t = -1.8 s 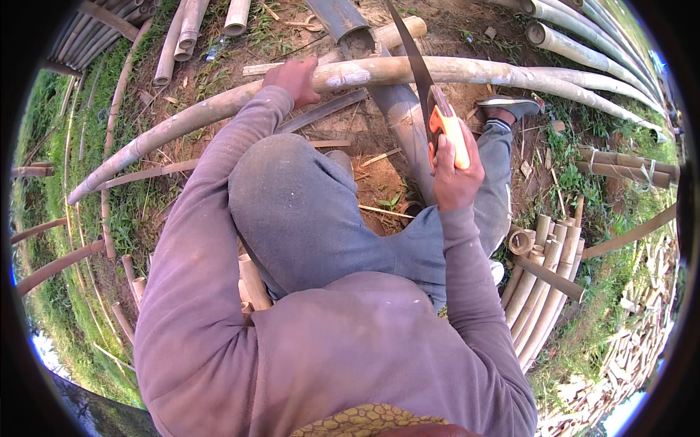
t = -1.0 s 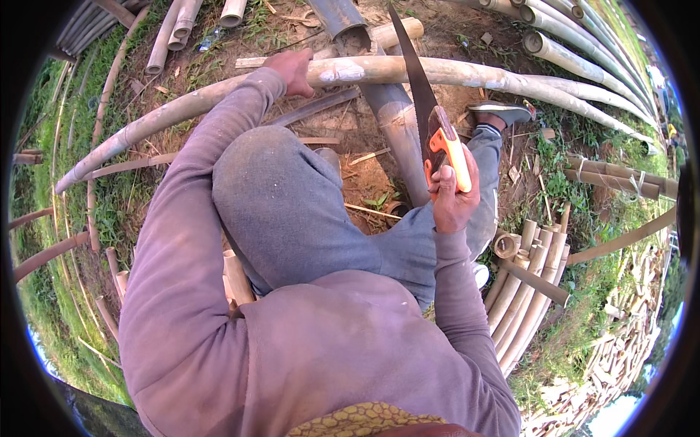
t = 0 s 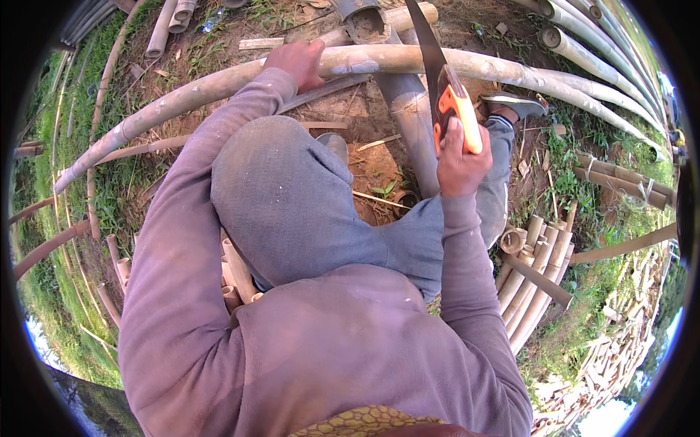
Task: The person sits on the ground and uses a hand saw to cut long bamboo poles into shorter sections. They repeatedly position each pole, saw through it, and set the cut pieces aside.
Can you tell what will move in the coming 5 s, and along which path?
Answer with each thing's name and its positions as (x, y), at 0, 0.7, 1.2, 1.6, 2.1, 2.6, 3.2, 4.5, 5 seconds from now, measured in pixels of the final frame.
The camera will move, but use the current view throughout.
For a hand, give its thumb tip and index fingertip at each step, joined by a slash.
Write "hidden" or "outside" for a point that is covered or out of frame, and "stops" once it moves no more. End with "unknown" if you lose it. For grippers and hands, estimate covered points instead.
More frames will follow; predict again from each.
hand saw with orange handle: (441, 79) (433, 55) (435, 45) (442, 97) (442, 121) (448, 158) (439, 118) (446, 100) (434, 53)
right hand: (450, 121)/(453, 123) (440, 89)/(445, 97) (447, 81)/(451, 89) (454, 143)/(456, 148) (457, 181)/(460, 181) (456, 213)/(460, 209) (449, 177)/(453, 176) (471, 154)/(480, 135) (447, 82)/(455, 72)

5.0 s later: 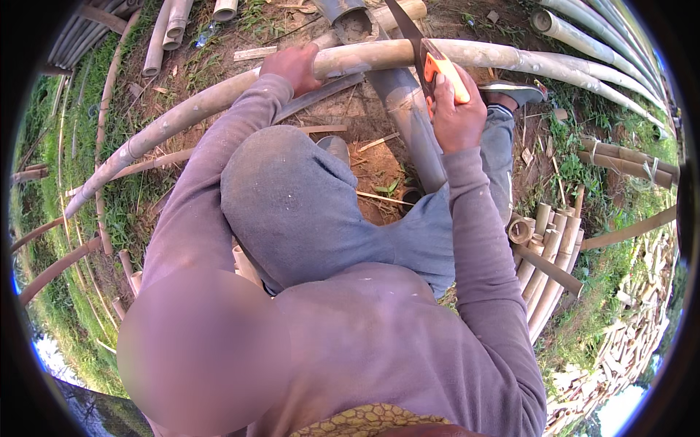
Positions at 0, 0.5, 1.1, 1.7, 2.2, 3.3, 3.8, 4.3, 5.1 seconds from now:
hand saw with orange handle: (422, 49) (423, 48) (421, 46) (421, 56) (417, 43) (418, 49) (416, 48) (420, 63) (416, 78)
long pale bamboo pole: (249, 84) (249, 83) (249, 84) (248, 87) (246, 89) (249, 89) (245, 88) (243, 88) (232, 102)
right hand: (438, 77)/(445, 66) (439, 75)/(443, 64) (432, 66)/(437, 57) (436, 94)/(446, 78) (431, 69)/(437, 57) (432, 78)/(443, 67) (430, 86)/(446, 70) (430, 105)/(447, 86) (422, 141)/(440, 120)

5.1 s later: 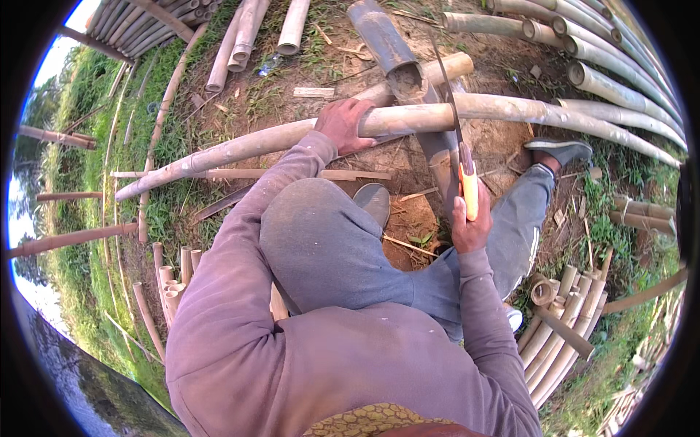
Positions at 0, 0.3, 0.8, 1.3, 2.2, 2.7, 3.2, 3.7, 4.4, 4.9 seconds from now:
hand saw with orange handle: (459, 137) (455, 157) stops
long pale bamboo pole: (290, 135) (274, 145) (258, 132) (280, 102) (298, 124) (325, 53) (327, 73) (293, 57) outside outside
left hand: (369, 138)/(367, 104) (251, 151)/(240, 173) (236, 124)/(244, 124) (279, 87)/(286, 87) (268, 88)/(259, 76) (346, 52)/(326, 56) (336, 143)/(331, 132) (303, 175)/(283, 166) (308, 73)/(291, 47) (332, 76)/(317, 58)
right hand: (457, 199)/(476, 179) (426, 177)/(441, 140) (458, 145)/(461, 98) (467, 246)/(484, 199) (425, 272)/(440, 236) (390, 255)/(408, 220) (346, 211)/(354, 194) (353, 201)/(361, 182) (396, 246)/(401, 231) (394, 248)/(398, 237)

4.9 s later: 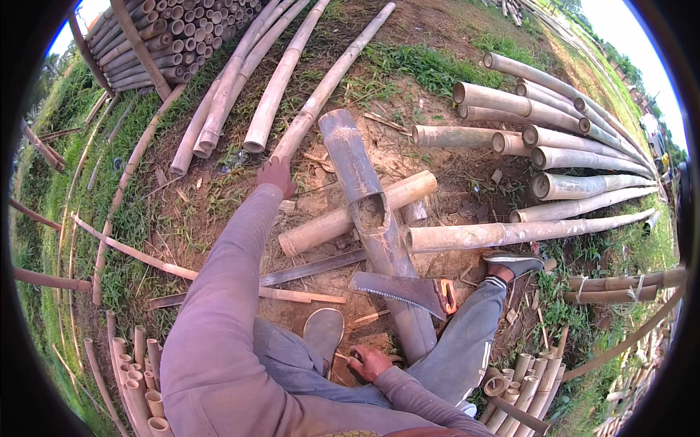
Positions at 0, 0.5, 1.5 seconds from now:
long pale bamboo pole: (326, 85) (323, 83) (268, 192)
left hand: (294, 184)/(281, 161) (287, 179)/(269, 161) (252, 391)/(240, 375)
right hand: (347, 360)/(352, 349) (338, 364)/(342, 353) (243, 274)/(253, 265)

